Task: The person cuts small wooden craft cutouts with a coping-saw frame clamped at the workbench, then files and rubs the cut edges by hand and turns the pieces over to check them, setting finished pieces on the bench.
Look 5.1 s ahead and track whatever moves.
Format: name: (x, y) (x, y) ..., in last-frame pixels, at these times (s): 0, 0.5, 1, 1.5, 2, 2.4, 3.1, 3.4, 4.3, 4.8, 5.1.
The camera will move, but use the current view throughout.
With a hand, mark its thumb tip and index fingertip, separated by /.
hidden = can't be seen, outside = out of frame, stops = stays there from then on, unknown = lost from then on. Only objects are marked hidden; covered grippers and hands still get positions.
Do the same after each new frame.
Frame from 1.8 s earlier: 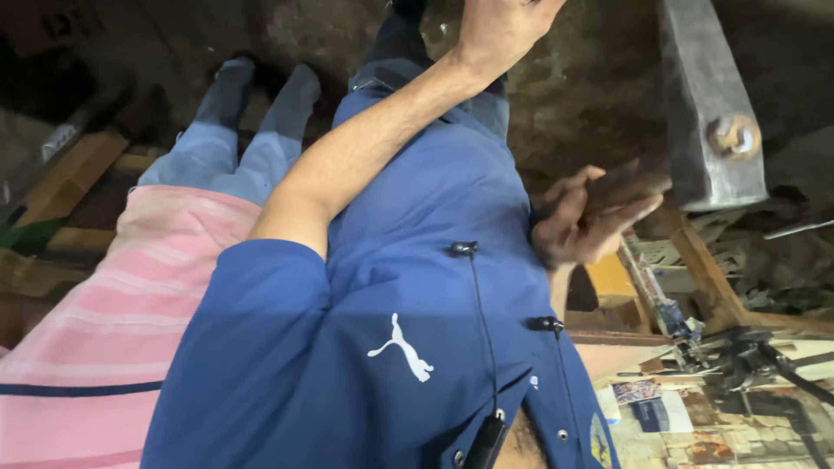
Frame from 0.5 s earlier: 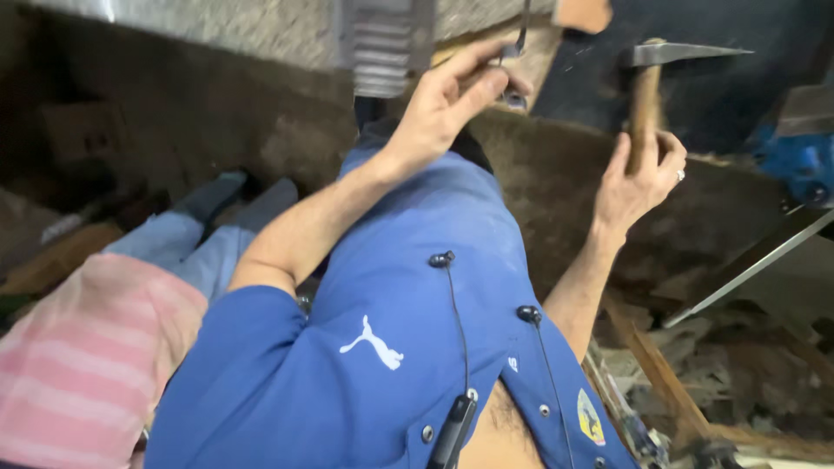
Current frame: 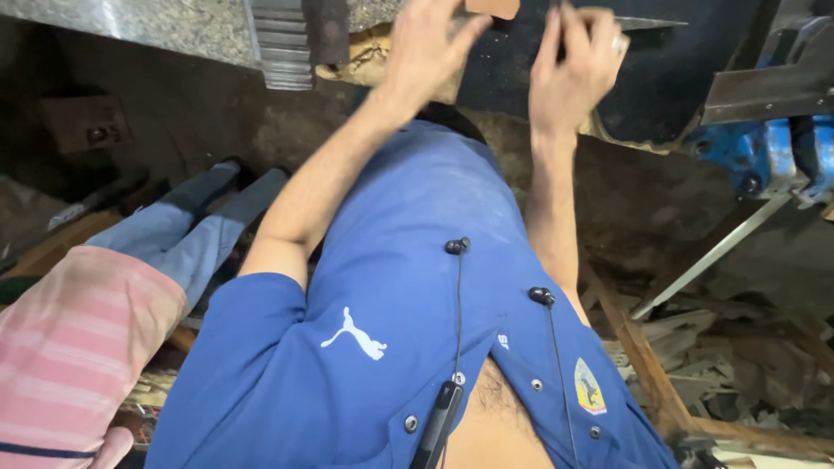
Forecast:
brown wooden cutout: (494, 8) outside outside outside (636, 34) (603, 7) (529, 47) (485, 71) (471, 67) (500, 16) (615, 3)
bent metal strip: hidden hidden hidden hidden (578, 33) (566, 29) (598, 17) (563, 56) (545, 47) outside outside
right hand: (546, 17)/(552, 10) outside (565, 40)/(570, 30) (564, 59)/(587, 31) (572, 92)/(637, 61) (537, 98)/(634, 35) (497, 154)/(577, 80) (473, 169)/(550, 100) (466, 147)/(537, 85) (490, 111)/(566, 66) (571, 85)/(589, 62)

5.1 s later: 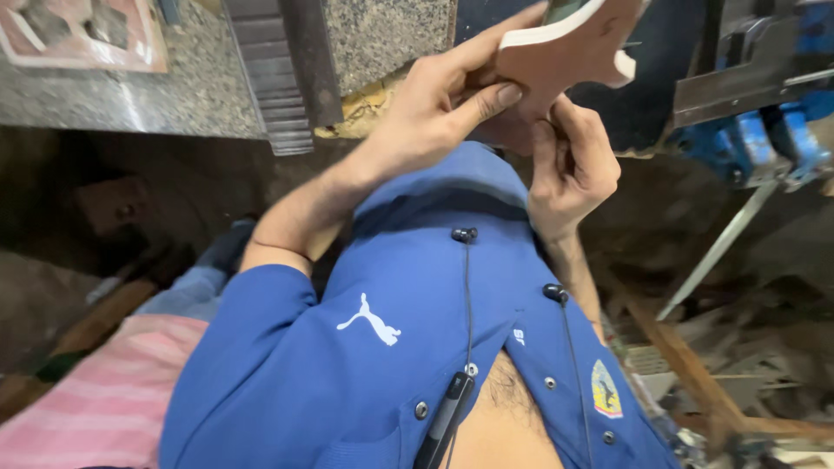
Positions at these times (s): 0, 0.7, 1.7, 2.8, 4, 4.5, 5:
brown wooden cutout: (563, 59) (616, 32) (587, 55) (596, 54) (591, 65) stops
bent metal strip: (531, 49) (543, 42) (543, 56) (552, 55) (537, 63) (556, 76) (556, 76)
left hand: (510, 98)/(522, 17) (525, 42)/outside (540, 94)/(542, 17) (548, 88)/(552, 7) (539, 107)/(540, 35) (544, 114)/(540, 37) (544, 115)/(539, 35)
right hand: (545, 120)/(557, 99) (611, 87)/(622, 51) (566, 120)/(581, 92) (567, 120)/(592, 86) (569, 119)/(589, 93) (574, 131)/(594, 106) (573, 130)/(594, 104)

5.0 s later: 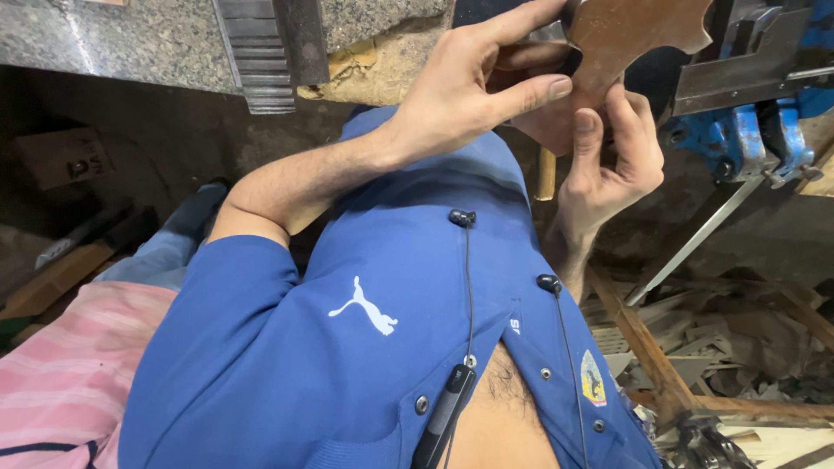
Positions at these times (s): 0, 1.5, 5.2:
brown wooden cutout: (615, 39) (511, 53) outside
bent metal strip: (571, 46) (495, 19) hidden
long metal bench shear lever: (696, 242) (696, 242) (628, 222)
left hand: (553, 89)/outside (499, 56)/(500, 3) unknown
right hand: (582, 107)/(607, 81) (526, 54)/(539, 28) (614, 277)/(624, 285)

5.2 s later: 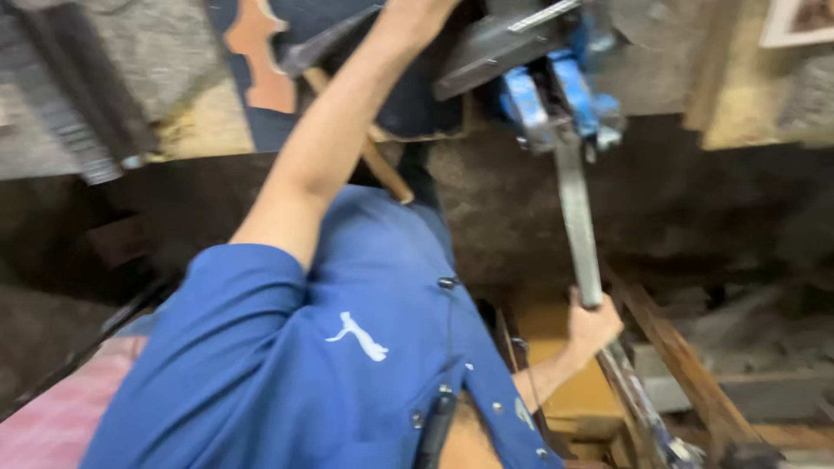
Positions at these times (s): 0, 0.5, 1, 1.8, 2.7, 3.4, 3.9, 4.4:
brown wooden cutout: (258, 46) (258, 46) (258, 46) (258, 46) (206, 86) (205, 85) (215, 89) (228, 94)
bent metal strip: hidden hidden hidden (170, 61) (153, 91) (137, 92) (158, 90) (160, 90)
right hand: (574, 285)/(589, 293) (568, 279)/(587, 287) (407, 113)/(424, 80) (226, 71)/(231, 70) (191, 83)/(211, 64) (204, 108)/(218, 82) (200, 108)/(214, 84) (216, 92)/(236, 73)

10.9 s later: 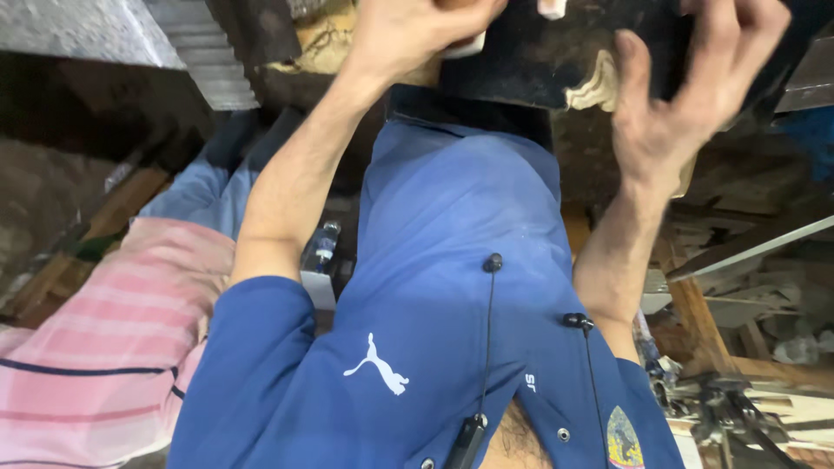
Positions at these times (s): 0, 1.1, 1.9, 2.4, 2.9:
brown wooden cutout: hidden (439, 37) (465, 2) outside outside
bent metal strip: hidden (513, 47) (529, 9) outside outside
right hand: (614, 43)/outside (578, 60)/(628, 16) (544, 90)/(598, 43) (517, 59)/outside outside

